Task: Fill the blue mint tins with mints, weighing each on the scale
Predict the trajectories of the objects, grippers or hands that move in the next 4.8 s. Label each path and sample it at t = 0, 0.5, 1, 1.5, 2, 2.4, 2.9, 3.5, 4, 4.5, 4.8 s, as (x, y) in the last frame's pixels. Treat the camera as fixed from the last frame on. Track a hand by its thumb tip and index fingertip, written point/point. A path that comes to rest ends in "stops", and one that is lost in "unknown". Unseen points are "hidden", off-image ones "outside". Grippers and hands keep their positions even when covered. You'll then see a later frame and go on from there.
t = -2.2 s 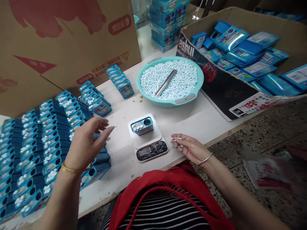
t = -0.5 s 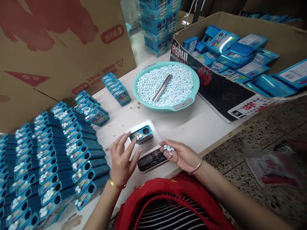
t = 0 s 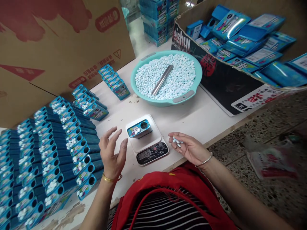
blue mint tin: (140, 128) (140, 128) (140, 128) (140, 128) (140, 128) (140, 128) (140, 128) (140, 128) (140, 128) (122, 105) (120, 94)
handful of pale blue mints: (177, 142) (159, 126) (150, 120) (175, 134) (159, 144) (156, 148) (177, 138) (178, 138) (181, 139) (178, 139) (176, 140)
left hand: (126, 141)/(123, 131) (126, 140)/(124, 131) (122, 143)/(121, 136) (122, 144)/(121, 137) (135, 135)/(133, 133) (137, 138)/(136, 129) (136, 133)/(134, 119) (137, 135)/(137, 121) (119, 133)/(119, 124) (124, 110)/(122, 104) (120, 97)/(116, 89)
right hand: (174, 136)/(171, 135) (151, 127)/(148, 127) (142, 121)/(138, 119) (169, 126)/(168, 125) (152, 134)/(151, 137) (152, 138)/(149, 142) (175, 130)/(170, 131) (176, 130)/(172, 131) (178, 131)/(175, 131) (175, 130)/(172, 133) (173, 130)/(170, 133)

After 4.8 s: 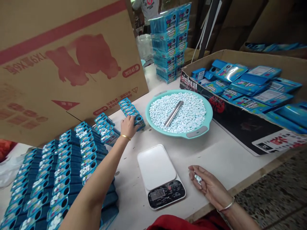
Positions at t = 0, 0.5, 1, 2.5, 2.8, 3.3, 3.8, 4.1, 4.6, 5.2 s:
blue mint tin: (110, 137) (114, 139) (164, 167) (155, 169) (155, 169) (155, 169) (155, 169) (155, 169) (160, 162) (142, 136)
handful of pale blue mints: (198, 179) (199, 180) (218, 202) (165, 159) hidden hidden hidden hidden hidden hidden
left hand: (138, 125)/(136, 118) (117, 139)/(115, 139) (164, 167)/(160, 165) (144, 202)/(145, 194) (146, 200)/(148, 193) (145, 200)/(146, 193) (146, 199)/(147, 193) (147, 190)/(145, 176) (163, 176)/(163, 159) (143, 136)/(139, 128)
right hand: (194, 166)/(190, 169) (193, 170)/(190, 171) (214, 190)/(207, 187) (163, 163)/(158, 161) (160, 161)/(154, 158) (176, 130)/(177, 128) (183, 122)/(183, 126) (174, 129)/(174, 129) (176, 175)/(164, 163) (183, 163)/(180, 161)

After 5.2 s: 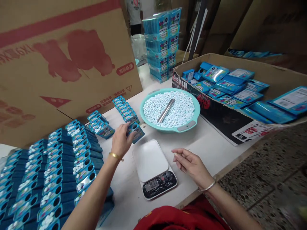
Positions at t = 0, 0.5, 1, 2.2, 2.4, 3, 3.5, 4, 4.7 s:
blue mint tin: (136, 132) (135, 124) stops
blue mint tin: (105, 131) (104, 130) (127, 142) (147, 160) (147, 160) (149, 155) stops
handful of pale blue mints: hidden hidden hidden hidden hidden hidden hidden (194, 170) (174, 177)
left hand: (136, 132)/(133, 125) (114, 126)/(112, 123) (127, 144)/(123, 145) (129, 180)/(127, 173) (131, 176)/(131, 168) (144, 162)/(144, 159) (153, 176)/(155, 172) (121, 162)/(120, 158) (142, 160)/(142, 160)
right hand: (174, 154)/(171, 153) (176, 161)/(174, 161) (177, 164)/(176, 163) (161, 154)/(165, 158) (154, 153)/(159, 157) (151, 164)/(149, 171) (151, 165)/(149, 171) (190, 164)/(186, 160) (169, 168)/(165, 169)

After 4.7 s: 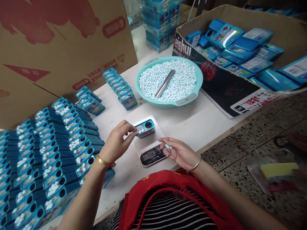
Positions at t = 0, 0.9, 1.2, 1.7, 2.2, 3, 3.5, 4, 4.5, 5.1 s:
blue mint tin: (145, 128) (145, 128) (145, 128) (145, 128) (145, 128) (131, 104) (131, 104) (131, 103) (131, 106) (131, 106)
blue mint tin: (94, 107) (94, 107) (94, 107) (94, 107) (94, 107) (94, 107) (94, 107) (94, 107) (91, 107) (136, 125)
handful of pale blue mints: (168, 147) (177, 141) (167, 144) (175, 141) (184, 140) (174, 144) (168, 143) (168, 143) (170, 142) (179, 138)
left hand: (137, 133)/(136, 134) (141, 131)/(140, 132) (140, 131)/(140, 132) (136, 126)/(137, 124) (141, 130)/(138, 122) (132, 107)/(129, 102) (135, 111)/(133, 103) (132, 107)/(129, 96) (96, 106)/(93, 103) (135, 127)/(130, 128)
right hand: (164, 140)/(160, 141) (174, 133)/(169, 134) (163, 136)/(158, 138) (171, 134)/(165, 135) (180, 133)/(176, 132) (169, 135)/(165, 136) (163, 135)/(159, 138) (163, 135)/(159, 137) (165, 135)/(162, 135) (174, 130)/(170, 131)

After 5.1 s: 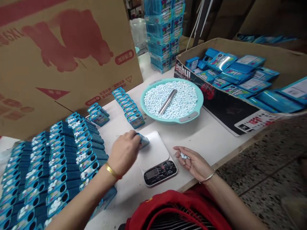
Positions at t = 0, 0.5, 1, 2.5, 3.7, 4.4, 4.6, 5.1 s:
blue mint tin: (141, 141) (150, 146) (150, 146) (137, 157) (141, 154) stops
handful of pale blue mints: (185, 156) (191, 161) (178, 159) (156, 166) hidden (169, 174) (170, 172) (181, 180)
left hand: (141, 143)/(136, 144) (137, 143)/(136, 137) (140, 165)/(143, 159) (134, 167)/(142, 162) (183, 188)/(182, 186) (153, 167)/(154, 166) (140, 154)/(141, 155) (185, 198)/(187, 193)
right hand: (179, 148)/(175, 148) (186, 152)/(183, 152) (169, 154)/(171, 159) (152, 157)/(150, 160) (176, 175)/(173, 174) (166, 166)/(162, 163) (165, 163)/(161, 162) (175, 173)/(170, 172)

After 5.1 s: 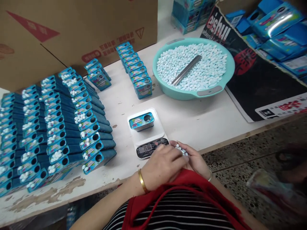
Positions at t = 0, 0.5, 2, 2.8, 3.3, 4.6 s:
blue mint tin: (100, 79) (100, 79) (97, 77) (143, 120) (143, 120) (147, 118)
handful of pale blue mints: (181, 150) (190, 153) (184, 148) (188, 148) (185, 148) (162, 138)
left hand: (185, 164)/(187, 161) (190, 183)/(187, 179) (99, 78)/(98, 80) (132, 112)/(126, 113) (120, 130)/(120, 124) (143, 131)/(153, 131)
right hand: (176, 143)/(171, 142) (185, 144)/(182, 142) (180, 137)/(174, 138) (183, 138)/(179, 139) (180, 139)/(175, 137) (158, 125)/(152, 121)

